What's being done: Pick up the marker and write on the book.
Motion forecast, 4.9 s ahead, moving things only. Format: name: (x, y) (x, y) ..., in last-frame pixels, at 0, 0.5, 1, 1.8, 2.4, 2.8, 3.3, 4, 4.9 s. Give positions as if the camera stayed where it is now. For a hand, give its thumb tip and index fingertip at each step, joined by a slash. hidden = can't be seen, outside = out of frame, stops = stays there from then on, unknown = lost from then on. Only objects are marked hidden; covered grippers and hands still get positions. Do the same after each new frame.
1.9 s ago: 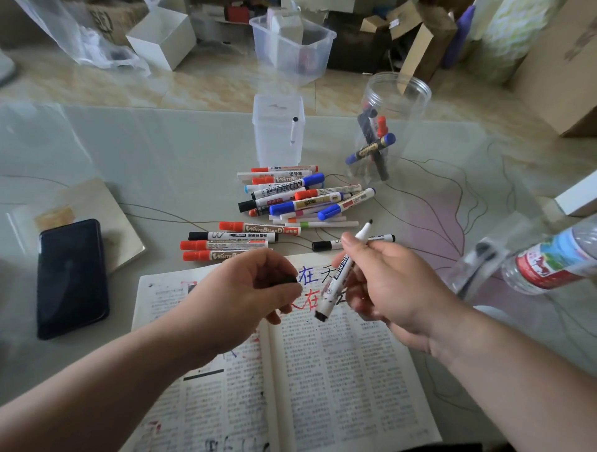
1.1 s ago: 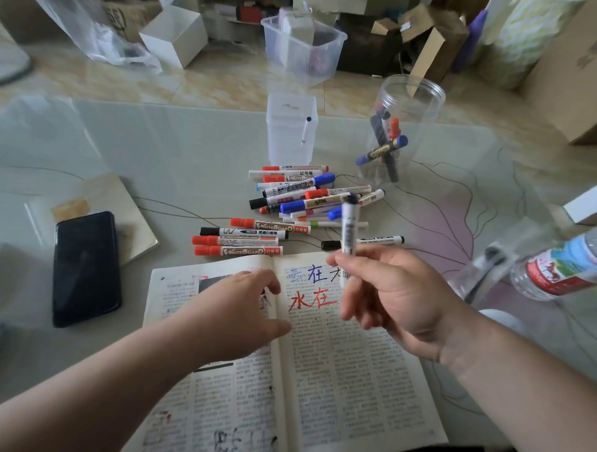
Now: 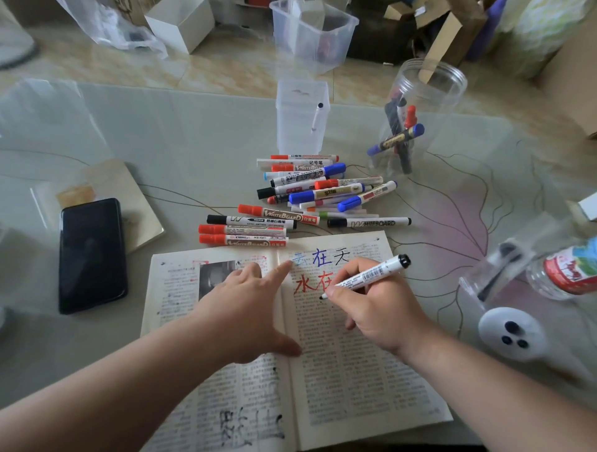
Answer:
white marker with black ends: (368, 276) (356, 286) (354, 288) (349, 290) (351, 286) (355, 284) (352, 287) (352, 286) (351, 292)
left hand: (311, 348)/(293, 250) (308, 349)/(285, 249) (314, 352)/(285, 249) (318, 353)/(284, 250) (317, 352)/(285, 249) (318, 351)/(286, 249) (318, 352)/(285, 249) (317, 352)/(286, 249) (317, 362)/(284, 248)
right hand: (327, 287)/(335, 290) (319, 295)/(322, 293) (318, 297)/(328, 301) (313, 299)/(321, 299) (317, 293)/(327, 295) (320, 298)/(331, 300) (317, 301)/(328, 302) (316, 294)/(327, 296) (316, 307)/(328, 309)

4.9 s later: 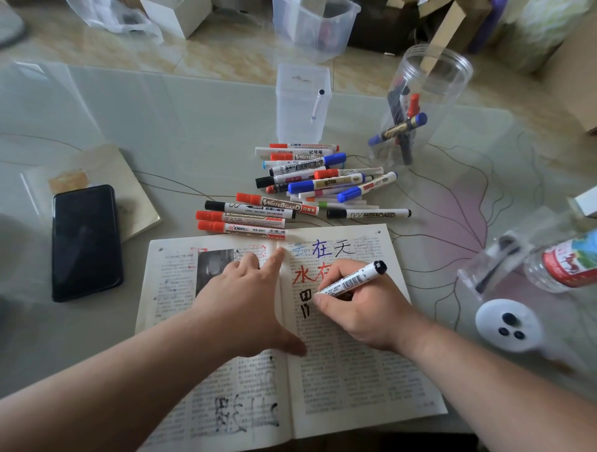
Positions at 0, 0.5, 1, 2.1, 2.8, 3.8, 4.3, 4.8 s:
white marker with black ends: (350, 282) (350, 284) (355, 280) (345, 291) (381, 244) (330, 262) (317, 269) (341, 209)
black marker cap: hidden hidden hidden hidden (299, 269) (265, 260) (281, 267) (294, 205)
left hand: (315, 352)/(283, 238) (315, 351)/(282, 239) (315, 351)/(284, 239) (316, 351)/(283, 239) (338, 309)/(331, 210) (297, 210)/(286, 252) (292, 212)/(293, 240) (283, 181)/(273, 199)
right hand: (314, 297)/(327, 299) (317, 302)/(327, 304) (320, 300)/(331, 300) (315, 310)/(321, 310) (356, 242)/(345, 248) (347, 272)/(353, 264) (338, 269)/(358, 271) (381, 206)/(377, 202)

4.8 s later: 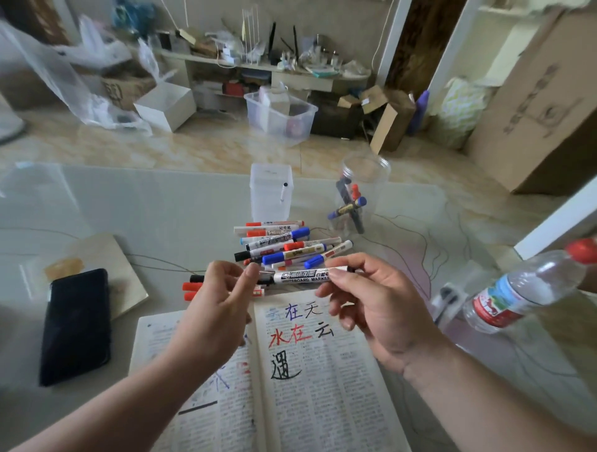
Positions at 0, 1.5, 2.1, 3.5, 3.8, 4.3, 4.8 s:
white marker with black ends: (306, 276) (359, 206) stops
red whiteboard marker: (193, 295) (227, 294) (287, 301) (347, 315) (341, 333) (338, 329) (336, 327)
left hand: (255, 260)/(249, 274) (258, 350)/(239, 349) (274, 303)/(260, 298) (298, 342)/(286, 322) (288, 399)/(284, 311) (285, 400)/(281, 309) (294, 412)/(284, 308)
right hand: (328, 275)/(325, 271) (254, 294)/(247, 284) (307, 289)/(309, 293) (336, 310)/(345, 313) (317, 339)/(316, 340) (309, 337)/(314, 335) (311, 338)/(316, 338)

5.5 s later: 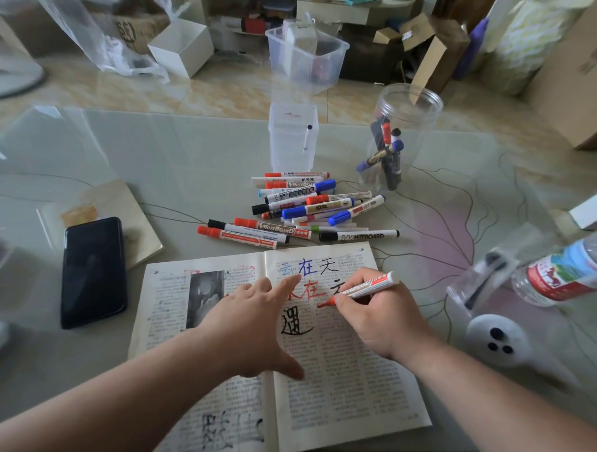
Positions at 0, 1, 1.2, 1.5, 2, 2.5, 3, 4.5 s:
red whiteboard marker: (361, 290) (362, 291) (359, 293) (361, 297) (370, 277) (372, 268) (355, 274) (410, 144)
red marker cap: hidden hidden hidden hidden hidden (297, 293) (299, 287) (367, 125)
left hand: (311, 375)/(302, 265) (311, 376)/(301, 266) (311, 376)/(301, 266) (312, 376)/(302, 266) (319, 360)/(307, 246) (348, 358)/(325, 223) (326, 300)/(322, 283) (296, 240)/(285, 238)
right hand: (336, 295)/(344, 302) (336, 300)/(342, 303) (334, 300)/(342, 306) (338, 316)/(345, 320) (334, 289)/(341, 288) (349, 272)/(346, 278) (336, 288)/(329, 280) (429, 146)/(436, 135)

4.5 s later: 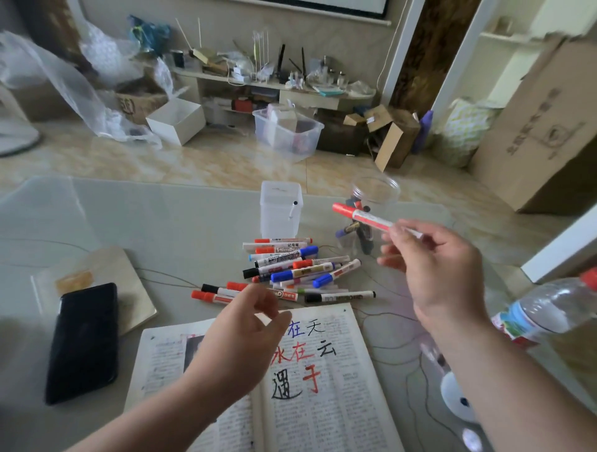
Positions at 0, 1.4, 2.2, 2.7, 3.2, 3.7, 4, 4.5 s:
red whiteboard marker: (378, 222) (369, 204) stops
black whiteboard marker: (340, 296) (342, 299) (337, 395) (361, 368) (365, 345) (372, 348) (406, 331) (384, 347)
black marker cap: (312, 297) (315, 302) (310, 384) (327, 382) hidden hidden hidden hidden
left hand: (289, 306)/(279, 305) (266, 414)/(279, 326) (328, 385)/(320, 387) (332, 383)/(331, 392) (340, 368)/(338, 379) (348, 364)/(343, 375) (326, 416)/(310, 332) (319, 435)/(299, 324)
right hand: (391, 230)/(394, 223) (330, 302)/(323, 291) (328, 390)/(341, 399) (331, 374)/(341, 370) (327, 351)/(341, 359) (341, 354)/(347, 361) (393, 325)/(380, 332) (353, 357)/(357, 357)

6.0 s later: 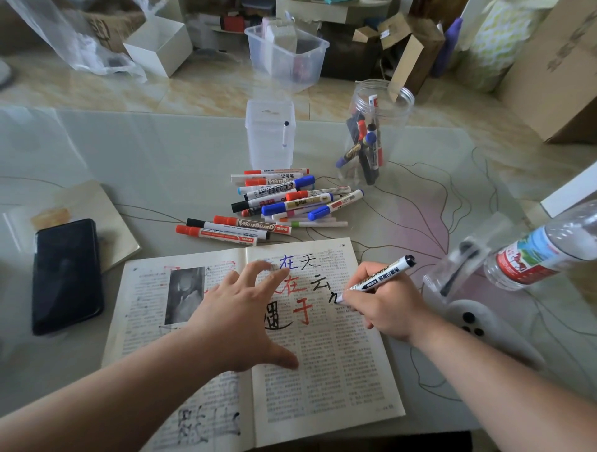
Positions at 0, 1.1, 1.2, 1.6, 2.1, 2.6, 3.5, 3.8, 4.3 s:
black whiteboard marker: (377, 279) (380, 278) (380, 279) (379, 280) (379, 281) (374, 285) (369, 261) (353, 263) (340, 270)
black marker cap: hidden hidden hidden hidden hidden hidden (274, 292) (272, 295) (277, 307)
left hand: (306, 362)/(291, 259) (306, 362)/(291, 257) (307, 363)/(291, 258) (307, 363)/(291, 257) (307, 363)/(292, 258) (307, 362)/(292, 257) (324, 354)/(301, 225) (321, 361)/(302, 218) (312, 348)/(318, 231)
right hand: (345, 293)/(356, 296) (343, 297)/(354, 297) (341, 298)/(354, 297) (341, 300)/(354, 299) (344, 299)/(355, 300) (341, 308)/(350, 307) (341, 261)/(326, 274) (321, 268)/(321, 277) (305, 283)/(307, 282)

